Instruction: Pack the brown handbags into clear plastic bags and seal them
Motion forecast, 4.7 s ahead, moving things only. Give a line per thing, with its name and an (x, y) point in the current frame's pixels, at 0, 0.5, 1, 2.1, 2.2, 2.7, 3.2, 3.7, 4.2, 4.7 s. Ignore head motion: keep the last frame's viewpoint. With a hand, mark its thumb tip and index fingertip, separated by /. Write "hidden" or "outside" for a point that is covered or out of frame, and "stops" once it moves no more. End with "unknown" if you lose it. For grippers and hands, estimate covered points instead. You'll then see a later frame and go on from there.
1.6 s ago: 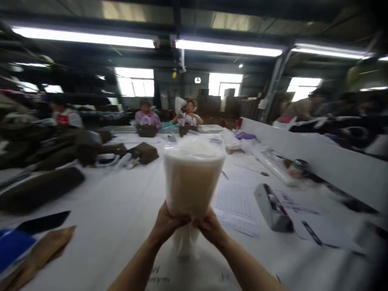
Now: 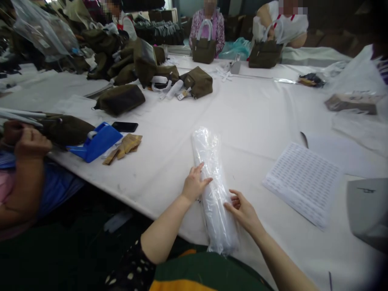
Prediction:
bundle of clear plastic bags: (214, 192) (214, 181) (214, 176) (213, 175) (213, 175) (211, 177) (208, 173) (210, 172) stops
left hand: (209, 179)/(205, 168) (211, 181)/(212, 186) (216, 186)/(218, 192) (210, 184)/(212, 195) (211, 185)/(213, 196) (217, 195)/(218, 206) (211, 175)/(215, 178) (214, 178)/(218, 182) (217, 172)/(217, 177) (217, 164)/(208, 168)
right hand: (226, 202)/(229, 191) (219, 178)/(218, 181) (218, 168)/(220, 173) (223, 180)/(225, 189) (223, 179)/(225, 186) (219, 185)/(219, 186) (218, 177)/(215, 181) (220, 164)/(219, 168) (222, 170)/(221, 171) (222, 168)/(220, 173)

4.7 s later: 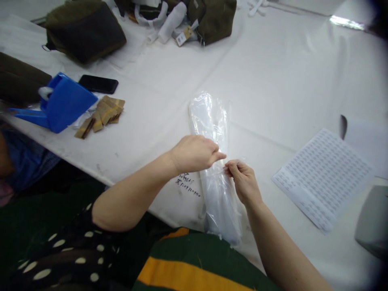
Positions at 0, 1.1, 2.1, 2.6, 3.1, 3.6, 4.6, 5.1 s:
bundle of clear plastic bags: (216, 170) (213, 174) (214, 175) (215, 175) (217, 178) (216, 178) stops
left hand: (224, 159)/(210, 161) (153, 101)/(173, 125) (218, 169)/(215, 173) (222, 177)/(220, 179) (220, 178)/(220, 182) (220, 178)/(222, 181) (213, 177)/(216, 180) (214, 175)/(213, 180)
right hand: (230, 162)/(225, 168) (220, 175)/(217, 176) (222, 176)/(220, 175) (227, 174)/(225, 176) (228, 179)/(225, 179) (223, 178)/(220, 182) (220, 178)/(219, 183) (217, 171)/(215, 173)

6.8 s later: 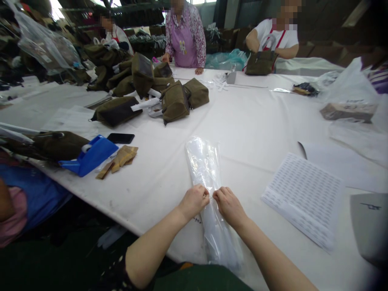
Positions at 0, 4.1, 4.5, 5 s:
left hand: (208, 196)/(208, 198) outside (197, 199)/(189, 191) (185, 199)/(180, 185)
right hand: (215, 197)/(214, 200) (239, 199)/(237, 193) (215, 211)/(214, 196) (223, 208)/(215, 203)

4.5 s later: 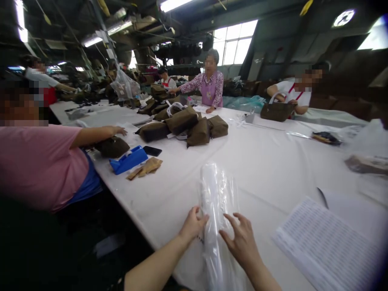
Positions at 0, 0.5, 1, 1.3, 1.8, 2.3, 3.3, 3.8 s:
bundle of clear plastic bags: (218, 226) (214, 226) (219, 226) (221, 226) (222, 229) (214, 230) (204, 223) (209, 226)
left hand: (207, 214)/(201, 206) (196, 212)/(193, 198) (204, 212)/(198, 201) (216, 212)/(206, 201) (227, 224)/(223, 200) (198, 211)/(192, 192) (183, 202)/(179, 191) (202, 205)/(197, 210)
right hand: (222, 229)/(223, 215) (230, 226)/(223, 219) (240, 231)/(236, 226) (238, 227)/(238, 225) (237, 230)/(237, 228) (237, 231)/(237, 228) (227, 226)/(222, 220) (248, 219)/(251, 213)

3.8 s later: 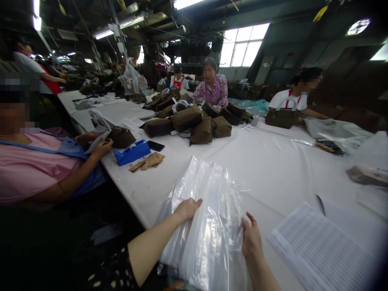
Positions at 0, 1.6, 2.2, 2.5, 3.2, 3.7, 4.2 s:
bundle of clear plastic bags: (206, 222) (217, 211) (221, 215) (218, 208) (224, 206) (227, 207) (225, 205)
left hand: (202, 201)/(195, 206) (280, 257)/(271, 243) (234, 237)/(234, 218) (215, 213)/(215, 202) (204, 203)/(205, 192) (217, 174)/(219, 172) (223, 172)/(222, 171)
right hand: (245, 218)/(249, 214) (282, 197)/(265, 203) (229, 217)/(228, 206) (227, 212)/(220, 200) (235, 217)/(232, 205) (229, 225)/(226, 211) (231, 229)/(227, 214)

